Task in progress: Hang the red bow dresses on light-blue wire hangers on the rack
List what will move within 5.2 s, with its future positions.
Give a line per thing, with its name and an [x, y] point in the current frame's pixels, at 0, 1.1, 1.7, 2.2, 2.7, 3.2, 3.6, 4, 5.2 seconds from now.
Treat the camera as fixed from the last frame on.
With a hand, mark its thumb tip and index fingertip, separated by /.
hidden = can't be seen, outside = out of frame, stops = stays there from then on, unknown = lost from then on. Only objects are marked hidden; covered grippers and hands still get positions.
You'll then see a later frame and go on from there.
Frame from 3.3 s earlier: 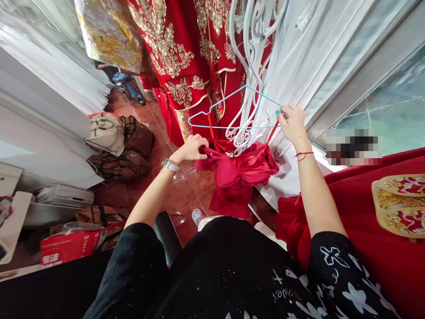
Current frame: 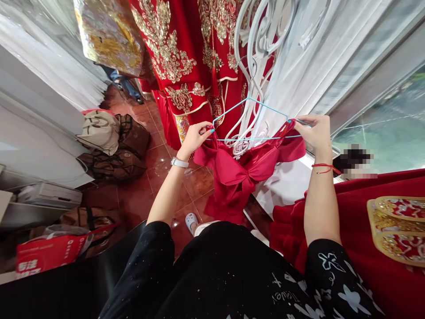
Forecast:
red bow dress: [238, 175] [235, 172] [234, 171] [238, 173] [245, 170] [245, 169] [243, 168] [235, 174] [237, 176]
light-blue wire hanger: [251, 121] [246, 117] [252, 115] [249, 117] [246, 117] stops
left hand: [212, 132]/[214, 130] [207, 141]/[203, 137] [217, 131]/[216, 125] [233, 128]/[232, 119] [279, 138]/[273, 140] [277, 143]/[269, 144] [273, 139]/[278, 136] [194, 148]/[196, 144] [212, 180]/[214, 180]
right hand: [290, 124]/[289, 123] [206, 128]/[206, 128] [212, 134]/[209, 134] [285, 137]/[287, 128] [306, 139]/[301, 141] [310, 139]/[303, 143] [287, 128]/[286, 127] [277, 161]/[279, 154] unknown

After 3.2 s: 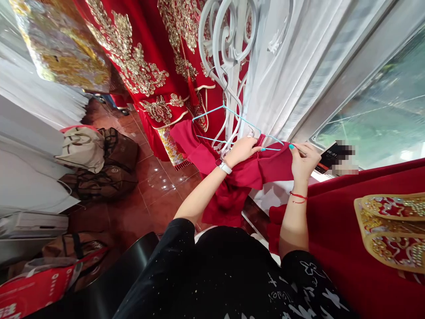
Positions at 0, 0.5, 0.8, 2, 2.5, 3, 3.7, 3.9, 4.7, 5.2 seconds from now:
red bow dress: [234, 177] [231, 177] [225, 182] [228, 183] [227, 179] [226, 175] [226, 169] [225, 173] [220, 181] [220, 177]
left hand: [262, 147]/[255, 149] [257, 144]/[262, 140] [180, 160]/[181, 156] [203, 190]/[205, 190] unknown
right hand: [293, 141]/[287, 145] [269, 133]/[269, 131] [265, 164]/[267, 157] unknown

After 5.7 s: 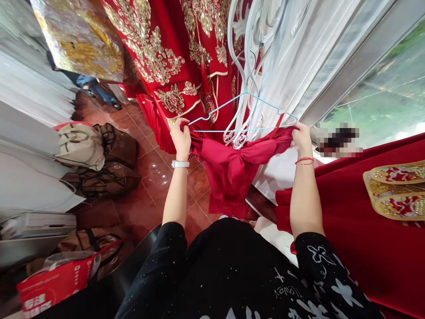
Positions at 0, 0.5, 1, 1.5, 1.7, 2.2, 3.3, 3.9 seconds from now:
red bow dress: [235, 167] [230, 171] [231, 174] [236, 179] [234, 182] [236, 186] [230, 184] [228, 177]
light-blue wire hanger: [244, 113] [244, 113] [244, 113] [253, 123] [245, 133] [248, 119] [248, 120] [255, 119]
left hand: [183, 129]/[189, 123] [183, 132]/[189, 126] [184, 148]/[188, 142] [197, 156]/[198, 151] [202, 163]/[204, 163] [206, 172]/[208, 169] [196, 167]/[191, 162] [193, 133]/[160, 115]
right hand: [290, 130]/[284, 126] [280, 125]/[280, 123] [277, 128]/[273, 131] [281, 142]/[281, 140] [273, 140]/[274, 140] [272, 147]/[273, 144] [266, 137]/[261, 143] [284, 131]/[276, 140]

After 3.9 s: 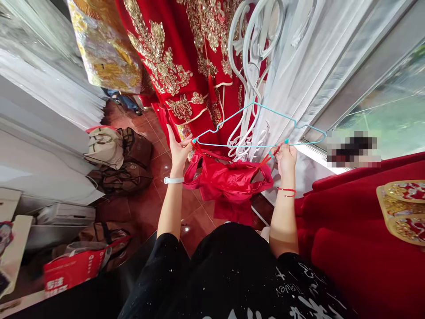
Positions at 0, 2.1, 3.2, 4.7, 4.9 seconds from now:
red bow dress: [229, 182] [243, 181] [233, 185] [237, 178] [240, 178]
left hand: [197, 139]/[169, 122] [214, 135]/[213, 141] [197, 175]/[200, 169] [219, 134]/[215, 127] [217, 132]/[215, 131]

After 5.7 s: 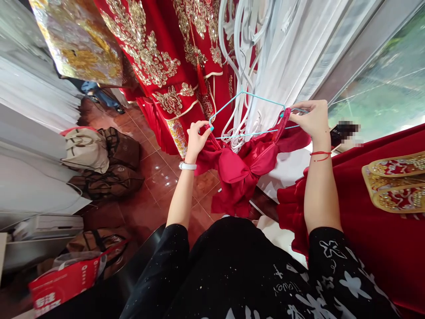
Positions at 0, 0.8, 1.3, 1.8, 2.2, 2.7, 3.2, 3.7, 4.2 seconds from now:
red bow dress: [242, 168] [233, 164] [231, 163] [231, 162] [235, 163] [240, 160] stops
light-blue wire hanger: [246, 115] [239, 112] [242, 110] [244, 110] [243, 108] [239, 112] stops
left hand: [212, 127]/[210, 126] [198, 149]/[194, 148] [194, 141]/[192, 145] unknown
right hand: [284, 116]/[284, 113] [202, 135]/[202, 127] [204, 137]/[208, 140] [206, 138]/[210, 142] [282, 130]/[282, 125] [295, 130]/[294, 130] [287, 107]/[284, 111] [290, 102]/[282, 112] [271, 119]/[273, 113]

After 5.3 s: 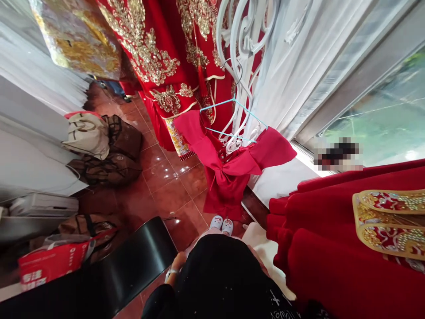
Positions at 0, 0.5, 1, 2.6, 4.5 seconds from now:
red bow dress: [227, 171] [227, 171] [227, 171] [226, 166] [214, 189]

